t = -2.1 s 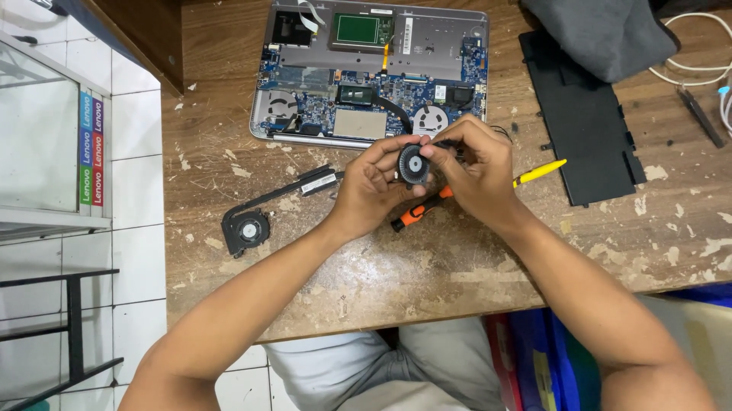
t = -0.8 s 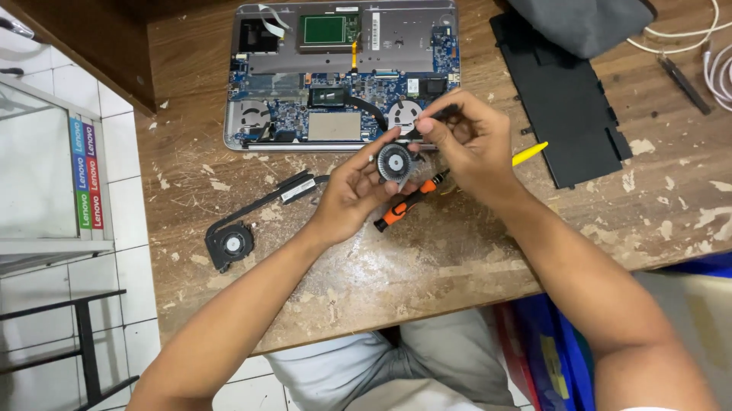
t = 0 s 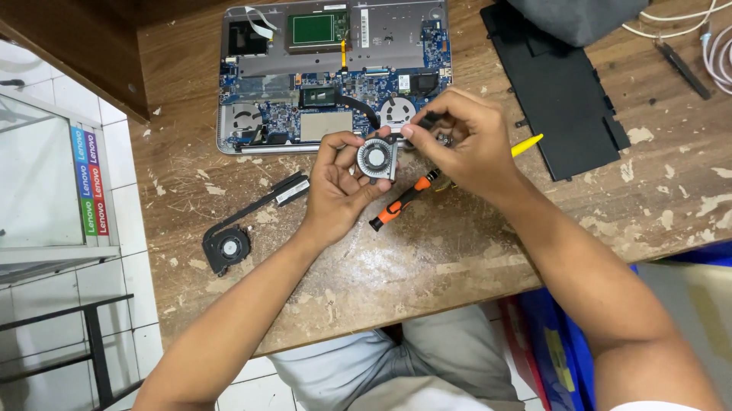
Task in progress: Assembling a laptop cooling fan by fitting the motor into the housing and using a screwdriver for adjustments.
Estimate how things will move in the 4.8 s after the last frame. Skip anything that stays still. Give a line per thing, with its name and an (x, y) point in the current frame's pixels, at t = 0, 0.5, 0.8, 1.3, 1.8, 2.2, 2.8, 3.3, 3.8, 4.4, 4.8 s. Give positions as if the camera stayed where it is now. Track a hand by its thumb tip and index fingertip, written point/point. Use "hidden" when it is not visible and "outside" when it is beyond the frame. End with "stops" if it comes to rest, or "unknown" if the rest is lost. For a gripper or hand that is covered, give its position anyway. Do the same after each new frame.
small black brush: (423, 123) (409, 138) (407, 147) (409, 145) (409, 140) (409, 143) (415, 128) (412, 130) (406, 133) (403, 131) (400, 137)
left hand: (388, 180)/(361, 141) (385, 175)/(359, 135) (383, 174)/(355, 134) (384, 174)/(355, 137) (386, 174)/(356, 138) (388, 177)/(357, 138) (381, 183)/(352, 147) (383, 173)/(351, 132) (376, 166)/(367, 130) (382, 170)/(372, 133) (370, 163)/(363, 128)
right hand: (408, 126)/(413, 124) (396, 147)/(399, 143) (389, 161)/(396, 149) (386, 148)/(397, 148) (386, 145)/(400, 142) (384, 151)/(399, 147) (396, 134)/(410, 133) (392, 134)/(409, 138) (383, 135)/(403, 144) (383, 139)/(401, 146) (384, 148)/(399, 153)

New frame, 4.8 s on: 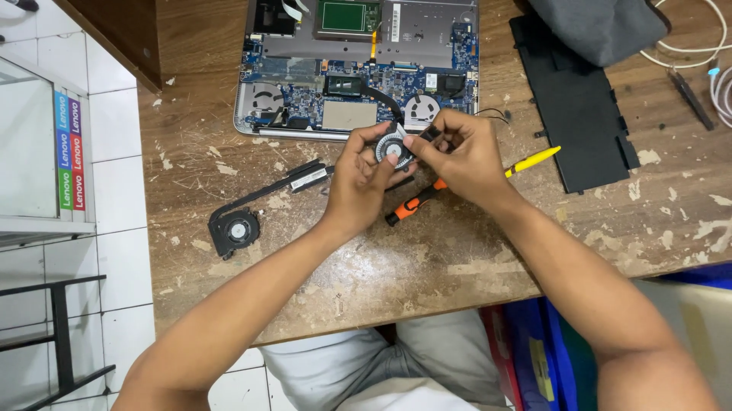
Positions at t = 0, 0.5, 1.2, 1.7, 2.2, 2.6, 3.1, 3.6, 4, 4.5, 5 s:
small cooling fan on silver plate: (395, 151) (398, 162) (397, 172) (399, 161) (397, 171) (396, 150) (399, 161) (399, 170) (398, 164) (399, 182) (398, 162)
small black brush: (427, 135) (425, 133) (412, 145) (428, 137) (415, 146) (433, 135) (431, 143) (426, 149) (427, 144) (414, 168) (426, 145)
left hand: (393, 158)/(390, 122) (404, 168)/(393, 142) (413, 168)/(412, 155) (411, 173)/(403, 136) (420, 172)/(422, 146) (404, 163)/(395, 139) (416, 166)/(412, 158) (421, 171)/(419, 167) (414, 169)/(414, 162) (418, 186)/(419, 194) (408, 169)/(409, 156)
right hand: (408, 145)/(424, 151) (402, 139)/(420, 146) (395, 154)/(411, 158) (409, 144)/(428, 148) (393, 153)/(415, 159) (410, 136)/(422, 137) (398, 148)/(405, 152) (405, 150)/(409, 151) (401, 153)/(402, 154) (396, 173)/(397, 177) (406, 146)/(415, 149)

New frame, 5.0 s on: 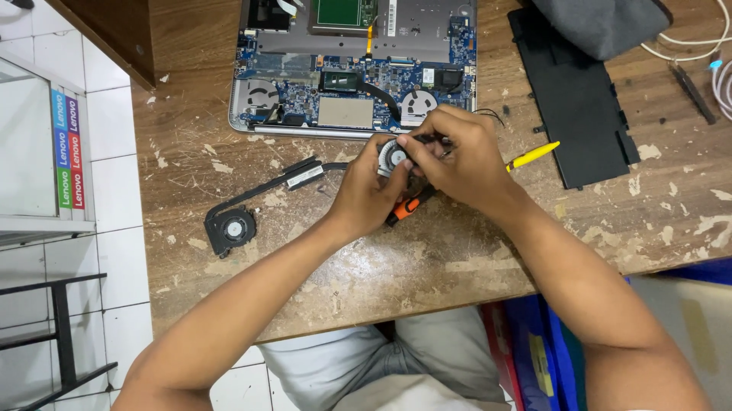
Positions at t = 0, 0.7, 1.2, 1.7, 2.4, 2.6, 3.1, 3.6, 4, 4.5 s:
small cooling fan on silver plate: (395, 158) (388, 141) (392, 146) (389, 172) (391, 164) (390, 177) (397, 176) (395, 163) (394, 168) (398, 175)
small black brush: (422, 139) (425, 139) (424, 134) (413, 154) (419, 143) (416, 158) (419, 162) (424, 145) (419, 154) (416, 150)
left hand: (405, 164)/(406, 151) (385, 142)/(387, 144) (399, 150)/(393, 145) (411, 170)/(408, 176) (407, 164)/(405, 152) (410, 178)/(415, 169) (405, 183)/(410, 173) (415, 167)/(407, 146) (405, 171)/(414, 155) (403, 175)/(415, 158)
right hand: (402, 140)/(412, 144) (404, 136)/(415, 145) (402, 133)/(413, 138) (391, 156)/(398, 158) (399, 148)/(404, 147) (389, 164)/(396, 164) (391, 171)/(398, 167) (398, 152)/(406, 149) (392, 158)/(400, 158) (396, 161)/(405, 160)

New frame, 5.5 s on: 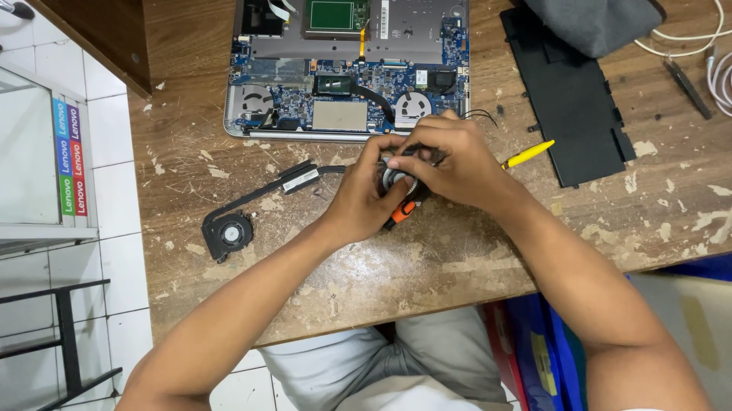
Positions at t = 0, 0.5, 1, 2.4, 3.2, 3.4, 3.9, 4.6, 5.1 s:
small cooling fan on silver plate: (397, 178) (397, 175) (396, 183) hidden (393, 146) (390, 148) (389, 145) (381, 155) (384, 161)
small black brush: (412, 151) (420, 147) (410, 158) hidden hidden hidden (424, 139) (411, 141) (412, 144)
left hand: (408, 187)/(406, 146) (407, 184)/(405, 134) (410, 190)/(407, 130) (394, 162)/(406, 143) (379, 175)/(389, 121) (381, 165)/(384, 125) (394, 158)/(375, 131) (396, 161)/(387, 133) (402, 163)/(396, 138)
right hand: (390, 161)/(399, 162) (398, 157)/(410, 159) (387, 170)/(396, 168) (395, 187)/(403, 181) (422, 167)/(400, 170) (417, 167)/(403, 171) (413, 149)/(400, 135) (400, 145)/(389, 131) (406, 148)/(392, 133)

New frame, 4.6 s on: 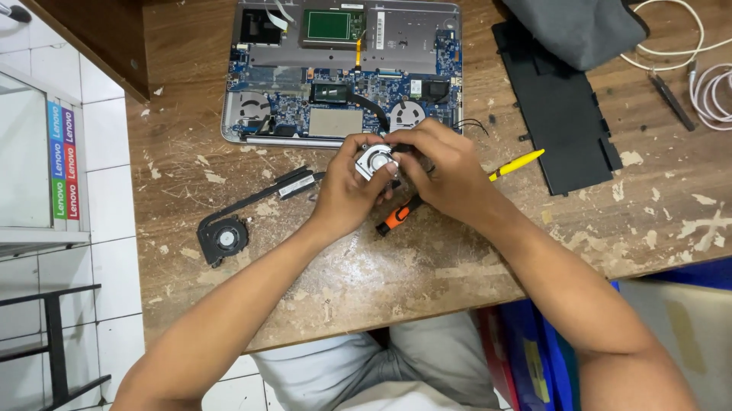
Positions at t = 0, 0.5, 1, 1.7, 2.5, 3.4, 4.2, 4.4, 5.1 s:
small cooling fan on silver plate: (375, 162) (378, 168) (374, 157) (377, 166) (381, 167) (389, 191) (387, 177) (390, 167) (387, 184)
left hand: (390, 168)/(382, 141) (396, 170)/(390, 146) (380, 167)/(377, 138) (393, 169)/(389, 144) (392, 176)/(388, 145) (393, 188)/(401, 178) (401, 186)/(385, 147) (402, 184)/(389, 145) (405, 189)/(403, 165)
right hand: (394, 153)/(384, 139) (400, 156)/(387, 141) (399, 163)/(388, 147) (398, 159)/(383, 144) (397, 155)/(389, 144) (385, 180)/(377, 182) (394, 164)/(387, 165) (402, 155)/(394, 154) (390, 162)/(384, 160)

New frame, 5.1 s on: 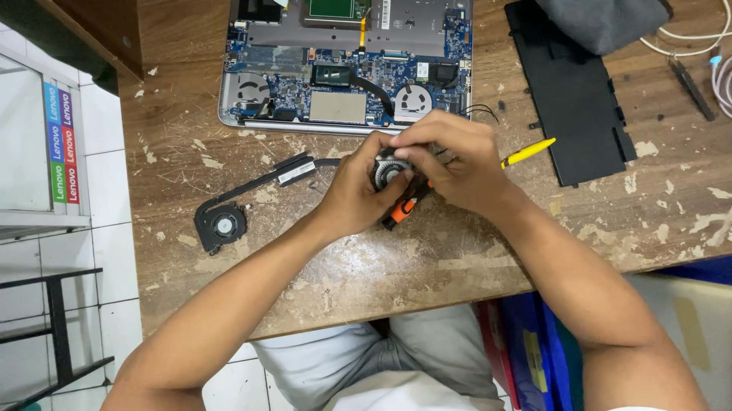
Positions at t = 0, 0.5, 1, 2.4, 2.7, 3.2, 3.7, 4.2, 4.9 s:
small cooling fan on silver plate: (391, 172) (390, 151) (384, 156) (394, 157) (396, 153) (394, 154) (399, 156) (397, 144) (399, 141)
small black brush: (416, 148) (468, 103) (442, 126) (406, 158) (414, 150) (410, 154) (416, 152) (415, 162) (420, 162)
left hand: (410, 178)/(409, 153) (396, 169)/(390, 131) (396, 163)/(393, 129) (387, 168)/(400, 136) (389, 166)/(400, 130) (391, 164)/(403, 128) (395, 170)/(410, 132) (381, 158)/(399, 120) (382, 157)/(396, 118)
right hand: (395, 149)/(389, 147) (461, 101)/(475, 74) (432, 129)/(427, 102) (399, 161)/(388, 141) (403, 154)/(388, 138) (400, 158)/(393, 137) (407, 154)/(397, 141) (406, 168)/(396, 160) (408, 165)/(403, 162)

